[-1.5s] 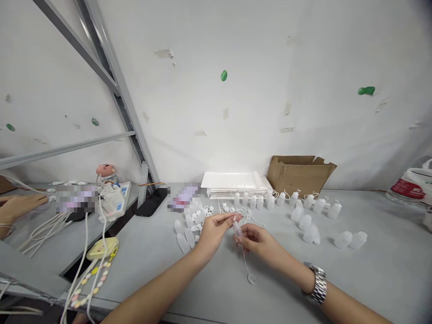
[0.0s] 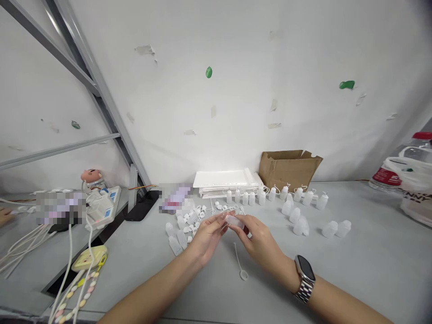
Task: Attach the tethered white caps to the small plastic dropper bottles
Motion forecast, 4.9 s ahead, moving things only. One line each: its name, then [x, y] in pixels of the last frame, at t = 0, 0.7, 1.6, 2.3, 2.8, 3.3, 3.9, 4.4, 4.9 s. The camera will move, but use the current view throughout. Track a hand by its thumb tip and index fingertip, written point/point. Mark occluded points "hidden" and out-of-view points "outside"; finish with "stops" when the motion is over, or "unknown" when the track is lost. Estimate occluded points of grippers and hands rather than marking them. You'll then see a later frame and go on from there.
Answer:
small translucent dropper bottle: [234, 221] [232, 221] [231, 221] [231, 220] [233, 222] [230, 222] [228, 218] [240, 204] [241, 203]
white plastic tether strap: hidden hidden hidden [219, 232] [229, 228] hidden hidden [238, 223] [239, 222]
left hand: [225, 215]/[232, 212] [224, 214]/[229, 211] [224, 214]/[230, 208] [223, 212]/[232, 214] [227, 213]/[238, 216] [224, 212]/[230, 211] [219, 208]/[229, 208] [216, 206]/[218, 198] [218, 212]/[224, 205]
right hand: [233, 226]/[229, 216] [235, 227]/[234, 226] [231, 223]/[231, 225] [230, 224]/[233, 225] [238, 218]/[236, 234] [232, 223]/[229, 232] [232, 221]/[232, 235] [242, 210]/[238, 218] [245, 207]/[240, 215]

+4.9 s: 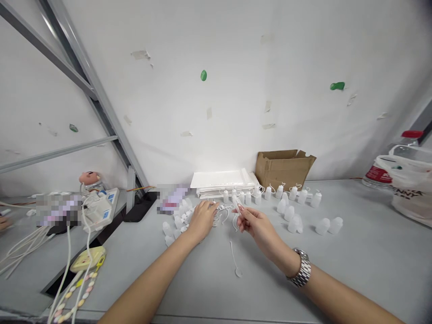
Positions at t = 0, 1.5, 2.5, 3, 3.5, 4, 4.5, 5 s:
small translucent dropper bottle: [236, 202] [231, 214] [231, 222] [227, 220] [228, 220] [225, 218] [225, 220] [235, 204]
white plastic tether strap: [234, 221] [222, 221] [221, 229] hidden hidden hidden hidden [233, 221]
small white dropper cap: hidden [221, 212] [222, 215] hidden hidden hidden hidden [230, 198]
left hand: [215, 212]/[221, 204] [223, 215]/[222, 212] [219, 212]/[219, 207] [220, 213]/[219, 206] [220, 212]/[219, 208] [219, 211]/[217, 206] [220, 213]/[218, 206] [212, 203]/[224, 211]
right hand: [239, 206]/[235, 214] [230, 218]/[230, 222] [233, 227]/[231, 224] [233, 216]/[232, 229] [228, 221]/[230, 226] [229, 221]/[231, 230] [229, 220]/[229, 233] [242, 204]/[240, 217]

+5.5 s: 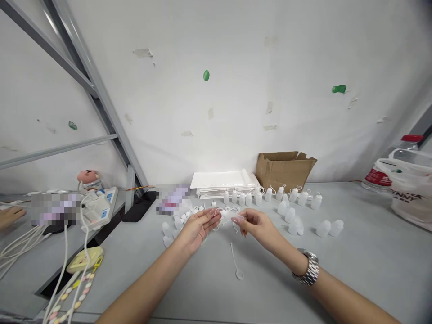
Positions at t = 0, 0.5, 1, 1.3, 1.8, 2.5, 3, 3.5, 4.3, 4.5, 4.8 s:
small translucent dropper bottle: [230, 220] [229, 221] [231, 223] [232, 224] [232, 222] [233, 220] [230, 223] [229, 220] [231, 227] [236, 226] [239, 223]
white plastic tether strap: hidden hidden hidden hidden hidden [223, 224] [216, 223] [219, 214] [218, 218] [224, 217] [228, 216]
small white dropper cap: [223, 214] [221, 218] [222, 219] [222, 221] [222, 219] [223, 217] [222, 219] [222, 216] [224, 222] [229, 223] [233, 218]
left hand: [215, 211]/[216, 209] [214, 211]/[215, 209] [216, 212]/[216, 211] [217, 213]/[217, 212] [217, 211]/[218, 211] [217, 210]/[219, 211] [219, 213]/[220, 213] [214, 207]/[219, 211] [220, 212]/[221, 217] [221, 212]/[223, 212] [220, 211]/[219, 203]
right hand: [234, 217]/[237, 225] [232, 222]/[236, 228] [232, 225]/[236, 229] [232, 226]/[235, 228] [232, 225]/[235, 229] [233, 222]/[235, 228] [232, 226]/[235, 233] [231, 224]/[231, 229] [230, 229]/[230, 231] [231, 227]/[230, 226] [233, 223]/[233, 218]

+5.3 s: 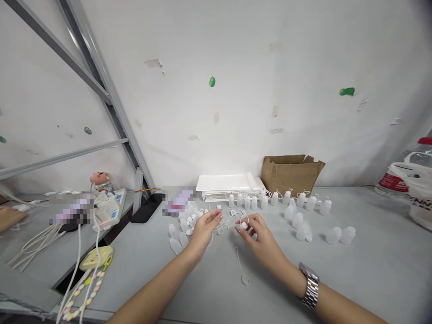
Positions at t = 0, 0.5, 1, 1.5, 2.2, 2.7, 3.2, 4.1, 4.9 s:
small translucent dropper bottle: [248, 228] [245, 229] [279, 202] [276, 208] stops
small translucent dropper bottle: [289, 213] [289, 213] [289, 213] [289, 213] [289, 213] [289, 213] [289, 213] [251, 216] [241, 218]
white plastic tether strap: [240, 219] [241, 217] [280, 189] [275, 194] [276, 196] hidden hidden hidden hidden
small white dropper cap: [244, 225] [241, 226] [280, 195] [276, 201] [280, 202] stops
left hand: [224, 215]/[223, 210] [225, 216]/[224, 211] [225, 216]/[225, 213] [225, 216]/[225, 212] [226, 217]/[226, 214] [226, 218]/[226, 214] [224, 217]/[224, 211] [227, 215]/[228, 216] [232, 217]/[232, 220]
right hand: [240, 227]/[236, 225] [239, 228]/[240, 228] [278, 195]/[279, 195] [277, 201]/[277, 200] [307, 198]/[302, 200] [313, 220]/[305, 218] [311, 219]/[308, 218] [254, 222]/[253, 223] [244, 215]/[239, 221]

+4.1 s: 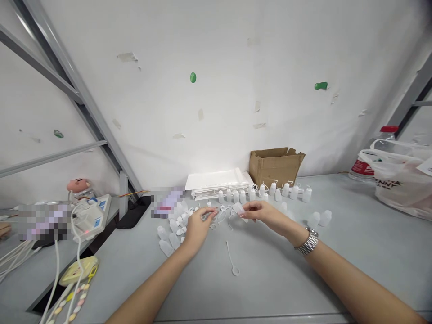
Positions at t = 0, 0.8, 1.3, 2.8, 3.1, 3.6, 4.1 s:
small translucent dropper bottle: [239, 210] [229, 213] [228, 216] [225, 224] [223, 220] stops
white plastic tether strap: hidden [217, 223] [218, 225] hidden [213, 230] stops
right hand: [242, 216]/[241, 216] [231, 210]/[228, 216] [228, 214]/[224, 215] [227, 229]/[222, 222] [224, 222]/[221, 223] [224, 217]/[221, 226] [230, 209]/[227, 224]

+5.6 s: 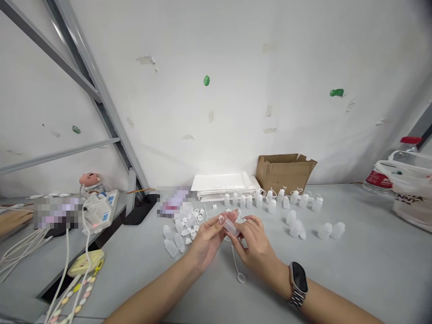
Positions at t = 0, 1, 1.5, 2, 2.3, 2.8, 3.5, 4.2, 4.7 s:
small translucent dropper bottle: [231, 227] [229, 228] [230, 230] [228, 227] [228, 223] [231, 227] [230, 226] [231, 227] [205, 204]
white plastic tether strap: hidden [217, 235] [217, 236] [221, 233] [216, 234] [227, 227] [231, 232] [233, 232] [209, 201]
left hand: [225, 217]/[232, 214] [221, 214]/[229, 216] [224, 218]/[230, 220] [223, 215]/[230, 213] [221, 213]/[230, 211] [225, 217]/[233, 214] [225, 216]/[235, 223] [227, 217]/[236, 216] [205, 202]/[206, 194]
right hand: [233, 232]/[231, 232] [234, 230]/[233, 235] [232, 234]/[230, 236] [226, 231]/[235, 239] [228, 229]/[235, 238] [230, 228]/[235, 235] [229, 228]/[235, 242] [236, 226]/[231, 242] [241, 214]/[238, 220]

